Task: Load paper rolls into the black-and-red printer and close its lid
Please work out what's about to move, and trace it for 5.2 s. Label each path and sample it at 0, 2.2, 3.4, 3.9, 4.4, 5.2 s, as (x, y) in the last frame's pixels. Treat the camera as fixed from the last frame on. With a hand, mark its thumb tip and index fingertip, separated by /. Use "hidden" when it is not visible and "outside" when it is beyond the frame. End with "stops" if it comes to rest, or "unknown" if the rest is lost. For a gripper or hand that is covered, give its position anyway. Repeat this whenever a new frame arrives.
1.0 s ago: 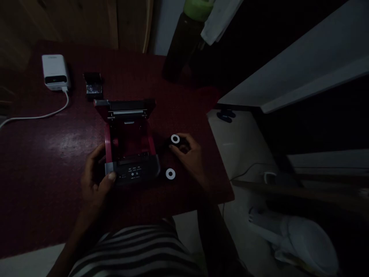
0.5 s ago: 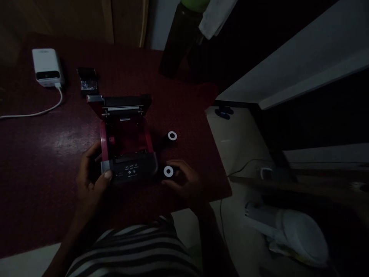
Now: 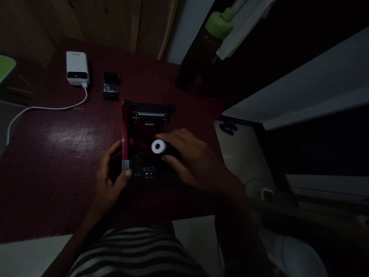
black paper roll with white end: (161, 148) (141, 144) hidden hidden hidden (146, 143)
left hand: (131, 166)/(122, 141) (131, 167)/(122, 141) (135, 146)/(122, 129) (133, 146)/(123, 131) (127, 158)/(121, 138) (134, 166)/(123, 138)
right hand: (167, 156)/(154, 146) (147, 145)/(133, 145) (152, 168)/(150, 165) (154, 169)/(152, 161) (160, 177)/(171, 157) (161, 150)/(147, 144)

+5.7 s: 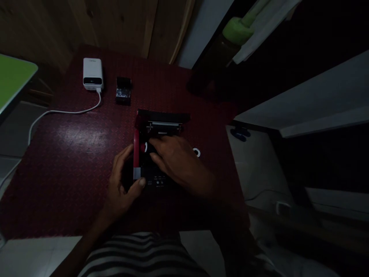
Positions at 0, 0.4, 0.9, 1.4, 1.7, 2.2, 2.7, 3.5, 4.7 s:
black paper roll with white end: (195, 153) (195, 153) (195, 153) (195, 153) (198, 154) (154, 150) (152, 149) hidden hidden
black paper roll with white end: (149, 148) (230, 205) (179, 184) stops
left hand: (144, 175)/(135, 146) (143, 174)/(133, 145) (143, 173)/(132, 144) (144, 174)/(133, 144) (144, 174)/(133, 144) (144, 175)/(135, 145) (144, 174)/(134, 145) (143, 142)/(140, 137) (138, 167)/(133, 145)
right hand: (152, 152)/(147, 151) (215, 199)/(212, 188) (179, 188)/(174, 176) (208, 171)/(210, 162) (192, 155)/(195, 148) (161, 151)/(150, 152) (153, 149)/(144, 149) (168, 173)/(156, 174) (185, 178)/(187, 164)

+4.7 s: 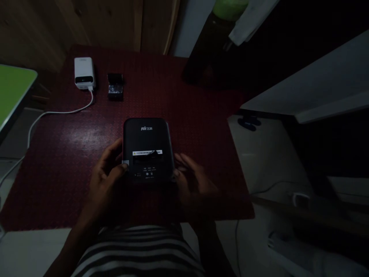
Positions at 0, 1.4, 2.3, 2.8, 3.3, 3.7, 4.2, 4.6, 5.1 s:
black paper roll with white end: hidden (140, 138) (189, 144) stops
black paper roll with white end: (174, 177) (174, 177) (174, 177) (176, 175) (181, 178) (203, 198) (145, 148) (143, 146) (142, 145)
right hand: (176, 169)/(177, 154) (145, 141)/(133, 131) (186, 152)/(191, 140) (175, 177)/(171, 169) (179, 180)/(176, 166) (198, 197)/(198, 178) (152, 149)/(143, 149) (155, 149)/(139, 147) (148, 149)/(137, 143)

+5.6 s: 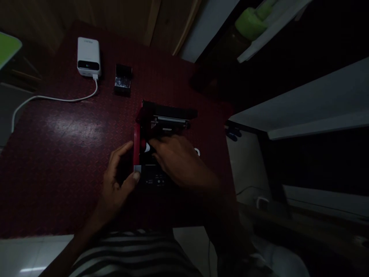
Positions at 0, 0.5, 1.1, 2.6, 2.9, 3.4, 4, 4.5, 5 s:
black paper roll with white end: (150, 148) (152, 146) (159, 149) (159, 149) (159, 149) (159, 149) (153, 148) (165, 158) (192, 183)
left hand: (138, 168)/(133, 143) (139, 169)/(133, 144) (132, 149)/(129, 130) (139, 165)/(132, 143) (142, 163)/(134, 143) (140, 165)/(134, 142) (137, 170)/(130, 143) (137, 170)/(130, 143) (139, 168)/(133, 142)
right hand: (157, 150)/(149, 150) (155, 148)/(147, 150) (157, 164)/(151, 169) (173, 190)/(191, 166) (166, 188)/(181, 168) (169, 188)/(180, 167) (159, 150)/(148, 150) (177, 162)/(160, 154) (189, 187)/(186, 176)

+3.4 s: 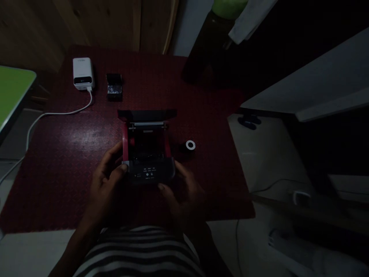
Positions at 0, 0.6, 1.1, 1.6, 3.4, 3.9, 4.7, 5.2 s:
black paper roll with white end: (189, 147) (189, 147) (189, 147) (189, 147) hidden (143, 146) stops
black paper roll with white end: (146, 146) (142, 145) (146, 151) (189, 176) hidden hidden hidden (188, 179)
left hand: (127, 161)/(123, 142) (125, 165)/(120, 143) (126, 165)/(120, 143) (126, 163)/(121, 142) (126, 166)/(120, 144) (113, 106)/(123, 109) (127, 154)/(121, 135) (124, 162)/(120, 141)
right hand: (161, 181)/(170, 160) (147, 146)/(138, 147) (155, 153)/(140, 147) (185, 181)/(182, 170) unknown

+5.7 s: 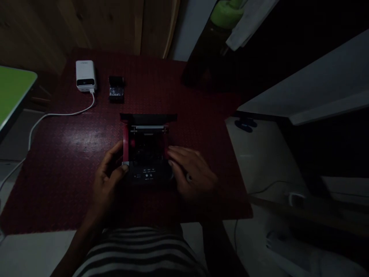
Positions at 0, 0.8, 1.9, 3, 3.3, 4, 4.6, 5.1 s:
black paper roll with white end: (146, 147) (142, 145) (190, 145) stops
black paper roll with white end: (189, 178) hidden (188, 176) (144, 144) stops
left hand: (128, 162)/(124, 141) (127, 162)/(123, 141) (127, 162)/(124, 142) (128, 162)/(124, 141) (118, 140)/(119, 126) (131, 152)/(125, 136) (128, 160)/(123, 141) (128, 160)/(124, 142)
right hand: (173, 159)/(161, 152) (151, 150)/(142, 146) (189, 182)/(185, 173) (152, 147)/(139, 150) (149, 160)/(137, 162) (156, 171)/(143, 170) (171, 175)/(167, 156) (168, 181)/(173, 163)

